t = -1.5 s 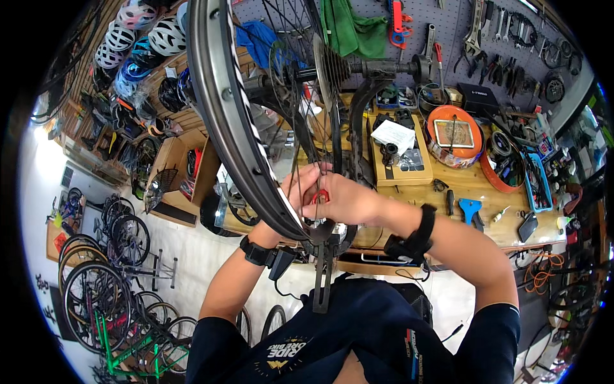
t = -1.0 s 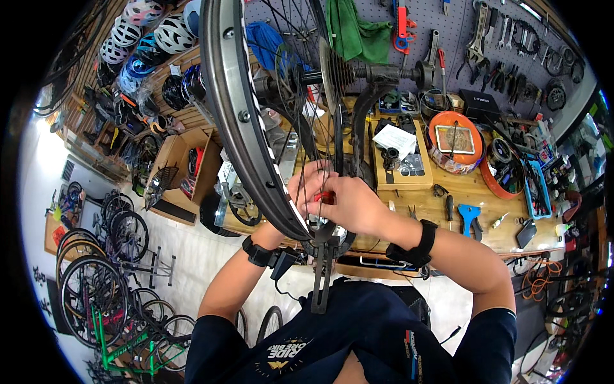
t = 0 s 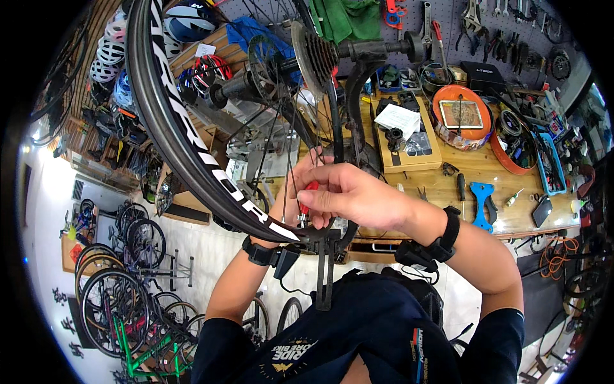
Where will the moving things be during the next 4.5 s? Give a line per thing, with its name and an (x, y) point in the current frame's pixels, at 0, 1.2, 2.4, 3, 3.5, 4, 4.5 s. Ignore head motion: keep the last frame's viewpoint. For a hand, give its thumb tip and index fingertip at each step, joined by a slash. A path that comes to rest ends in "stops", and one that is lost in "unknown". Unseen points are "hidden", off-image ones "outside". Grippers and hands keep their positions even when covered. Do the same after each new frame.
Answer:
black spoked bicycle wheel: (245, 101) (250, 96) (277, 93) (275, 93) (270, 101) (269, 102) (278, 101)
left hand: (308, 168)/(322, 151) (318, 178)/(323, 152) (313, 162)/(327, 154) (325, 183)/(322, 153) (327, 172)/(339, 161) (326, 179)/(321, 145) (323, 187)/(330, 175)
right hand: (303, 198)/(293, 201) (281, 207)/(299, 211) (300, 191)/(307, 211) (282, 206)/(290, 203) (286, 198)/(295, 216) (290, 192)/(303, 186) (307, 196)/(288, 206)

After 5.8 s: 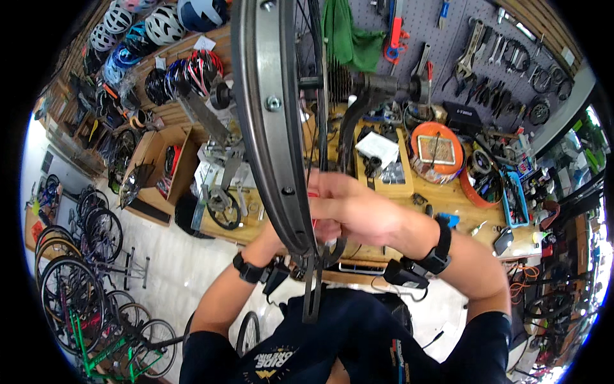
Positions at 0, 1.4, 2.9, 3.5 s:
red spoke wrench: (313, 204) (351, 162) (329, 210) (326, 204)
left hand: (316, 197)/(326, 176) (314, 176)/(326, 183) (318, 189)/(324, 179) (318, 189)/(324, 179)
right hand: (297, 206)/(284, 201) (355, 152)/(350, 157) (339, 204)/(331, 197) (319, 212)/(322, 206)

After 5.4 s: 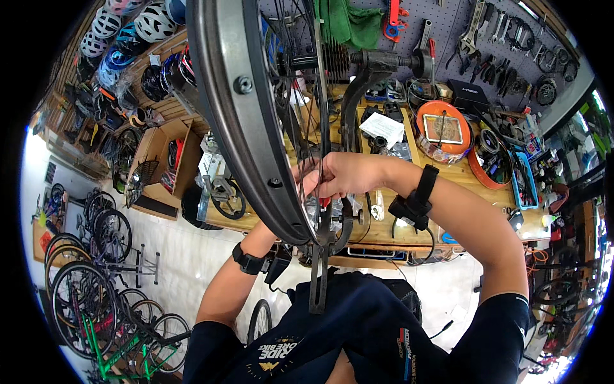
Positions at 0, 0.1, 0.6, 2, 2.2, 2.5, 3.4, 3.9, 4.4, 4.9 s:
red spoke wrench: (324, 200) (325, 198) (320, 196) (331, 197) (326, 191) (331, 198) (350, 201) (328, 207) stops
left hand: (321, 172)/(330, 163) (321, 173)/(329, 163) (315, 170)/(323, 161) (315, 171)/(320, 160) (316, 171)/(320, 159) (316, 170)/(321, 159) (318, 171)/(323, 159) (321, 172)/(327, 159) (317, 176)/(320, 156) (317, 174)/(321, 158)
right hand: (317, 196)/(324, 198) (316, 194)/(326, 198) (318, 192)/(322, 200) (326, 185)/(331, 190) (324, 184)/(332, 188) (332, 189)/(338, 197) (354, 187)/(347, 192) (324, 185)/(331, 208) (322, 180)/(329, 206) (321, 179)/(329, 208)

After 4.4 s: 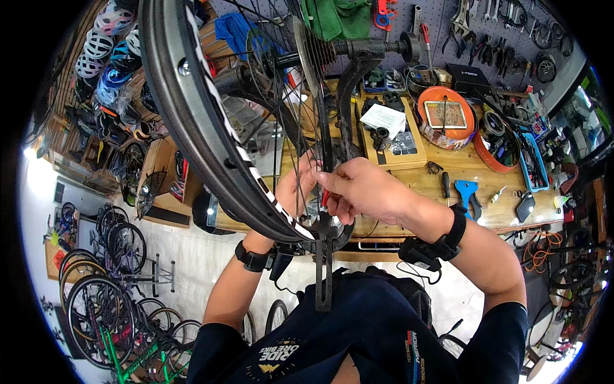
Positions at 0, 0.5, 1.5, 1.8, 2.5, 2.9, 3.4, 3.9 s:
red spoke wrench: (325, 198) (324, 198) hidden hidden (320, 192) stops
black spoked bicycle wheel: (253, 92) (260, 93) (273, 103) (328, 92) (264, 93) (248, 95) (246, 95) (258, 95)
left hand: (316, 172)/(318, 152) (316, 170)/(320, 154) (314, 179)/(322, 162) (320, 172)/(324, 152) (311, 181)/(308, 162) (327, 198)/(322, 197) (334, 199)/(309, 203) (334, 198)/(336, 185)
right hand: (319, 175)/(328, 201) (317, 175)/(328, 203) (307, 192)/(322, 199) (306, 201)/(331, 198) (315, 204)/(319, 186) (327, 204)/(323, 177) (327, 179)/(321, 147) (329, 179)/(328, 169)

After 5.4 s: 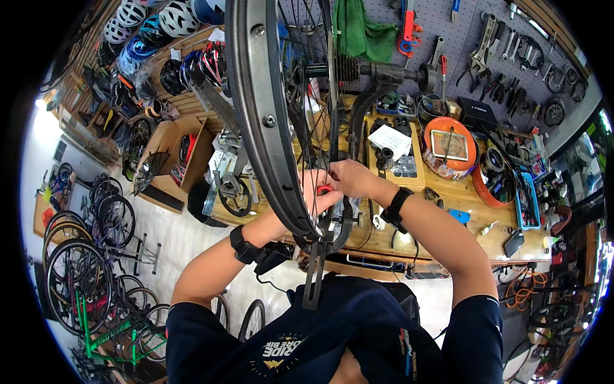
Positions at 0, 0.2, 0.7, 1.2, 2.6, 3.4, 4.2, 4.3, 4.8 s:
red spoke wrench: (323, 190) (326, 189) (327, 195) (342, 190) (328, 194) (326, 193) (326, 192) (325, 193) (323, 202)
left hand: (342, 193)/(334, 191) (341, 193)/(333, 187) (319, 201)/(316, 194) (313, 150)/(323, 160) (315, 169)/(324, 161) (314, 168)/(321, 158) (341, 201)/(324, 192) (342, 203)/(329, 192) (316, 196)/(337, 193)
right hand: (327, 183)/(333, 178) (327, 184)/(334, 178) (327, 193)/(331, 196) (340, 185)/(334, 185) (330, 201)/(328, 193) (318, 205)/(315, 189) (338, 177)/(339, 161) (331, 168)/(332, 159) (326, 165)/(331, 169)

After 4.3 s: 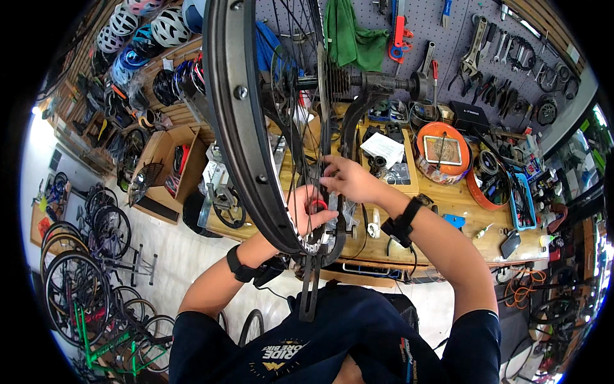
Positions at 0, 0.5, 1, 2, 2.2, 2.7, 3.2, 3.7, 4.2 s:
red spoke wrench: (318, 206) (316, 216) (316, 207) (317, 213) (319, 205) (317, 205) (314, 214) (320, 200) (327, 171)
left hand: (335, 216)/(322, 205) (309, 211)/(330, 207) (339, 214)/(324, 212) (323, 214)/(325, 211) (338, 211)/(316, 210) (332, 208)/(315, 208) (318, 212)/(324, 212) (335, 205)/(322, 203) (318, 169)/(319, 158)
right hand: (323, 180)/(324, 170) (318, 177)/(323, 181) (321, 172)/(329, 178) (319, 176)/(327, 183) (321, 171)/(329, 176) (322, 170)/(329, 174) (320, 177)/(327, 182) (331, 183)/(336, 185) (328, 178)/(336, 176)

